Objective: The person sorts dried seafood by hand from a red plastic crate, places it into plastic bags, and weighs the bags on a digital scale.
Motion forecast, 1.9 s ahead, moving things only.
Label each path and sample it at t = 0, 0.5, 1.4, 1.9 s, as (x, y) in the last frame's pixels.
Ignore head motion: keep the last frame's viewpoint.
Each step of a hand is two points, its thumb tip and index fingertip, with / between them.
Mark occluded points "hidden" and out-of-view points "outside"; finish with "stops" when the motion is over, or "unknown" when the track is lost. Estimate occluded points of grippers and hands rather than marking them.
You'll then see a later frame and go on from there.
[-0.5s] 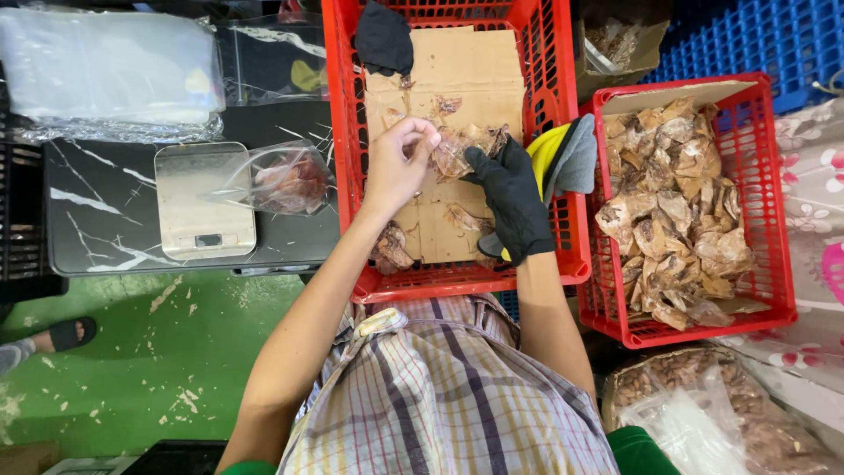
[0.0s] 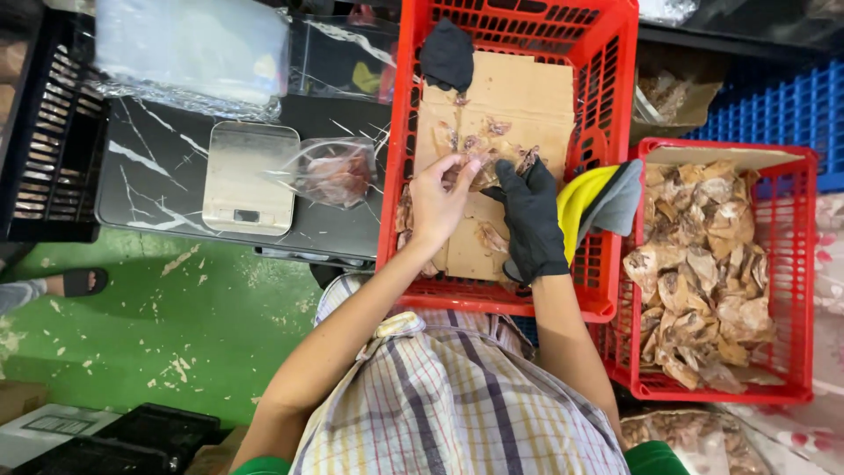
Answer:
thin piece of dried seafood: (487, 165) (484, 160) (504, 177) (483, 170)
left hand: (480, 163)/(473, 165) (470, 157)/(468, 153) (510, 178)/(507, 170) (487, 175)/(481, 171)
right hand: (495, 159)/(504, 147) (498, 156)/(507, 147) (502, 192)/(502, 178) (489, 182)/(497, 161)

